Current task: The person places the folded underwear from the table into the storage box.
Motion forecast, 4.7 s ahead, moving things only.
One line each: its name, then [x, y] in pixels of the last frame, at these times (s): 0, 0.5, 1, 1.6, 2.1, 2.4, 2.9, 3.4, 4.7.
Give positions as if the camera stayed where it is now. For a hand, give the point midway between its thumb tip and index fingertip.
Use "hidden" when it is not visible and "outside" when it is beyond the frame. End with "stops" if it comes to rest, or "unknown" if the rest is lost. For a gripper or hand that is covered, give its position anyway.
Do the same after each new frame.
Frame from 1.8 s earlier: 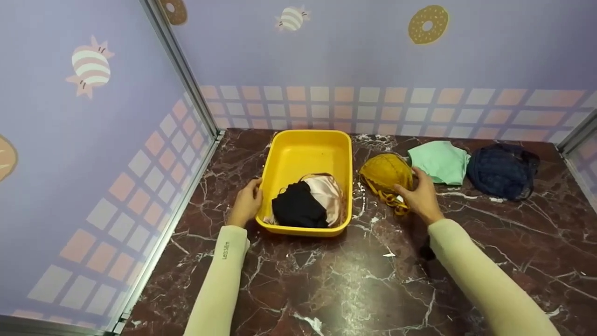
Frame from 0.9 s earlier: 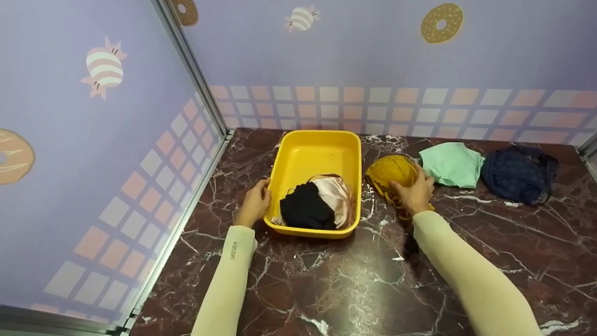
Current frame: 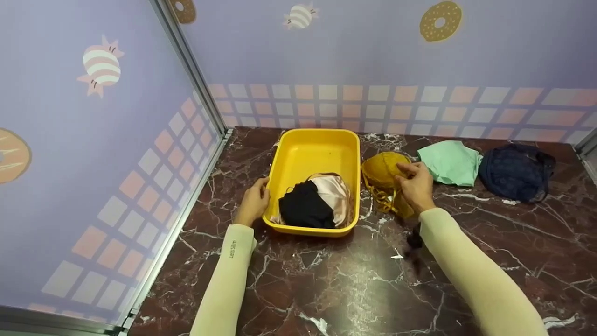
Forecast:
mustard yellow bra: [385, 174] [387, 169] [368, 151] [306, 163] [299, 192] [297, 197] [291, 200] [299, 196] [299, 196]
right hand: [393, 166] [390, 157] [371, 147] [316, 168] [302, 187] [303, 188] [298, 194] [357, 166] [442, 188]

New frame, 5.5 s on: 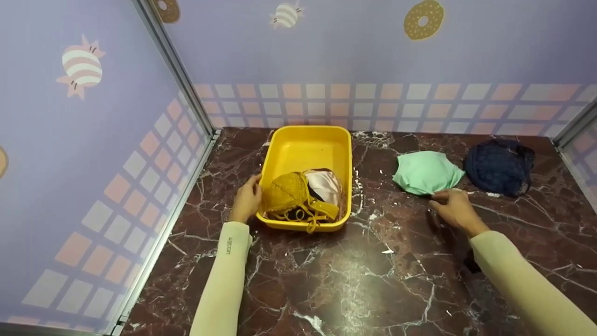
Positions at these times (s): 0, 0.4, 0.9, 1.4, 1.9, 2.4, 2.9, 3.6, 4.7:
mint green underwear: [427, 173] [421, 191] [416, 190] [411, 190] [413, 187] [427, 160] [401, 147] [331, 174] [336, 181]
right hand: [427, 196] [430, 200] [426, 177] [417, 178] [422, 173] [434, 147] [411, 136] [341, 159] [371, 163]

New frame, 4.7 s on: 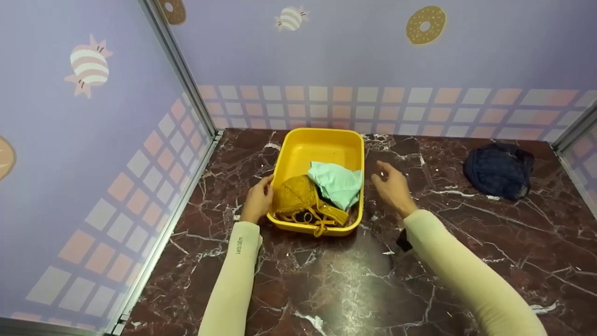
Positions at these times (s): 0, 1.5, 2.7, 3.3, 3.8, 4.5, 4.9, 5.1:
navy blue bra: [498, 171] [498, 171] [475, 185] [475, 183] [471, 181] [460, 180] stops
right hand: [373, 164] [486, 199] [486, 184] [474, 172] [469, 176] [463, 172] [461, 168] [456, 166]

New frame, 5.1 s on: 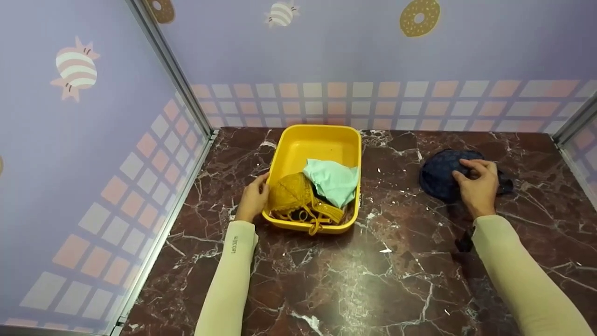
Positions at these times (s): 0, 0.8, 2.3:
navy blue bra: [454, 174] [422, 149] hidden
right hand: [453, 161] [421, 137] unknown

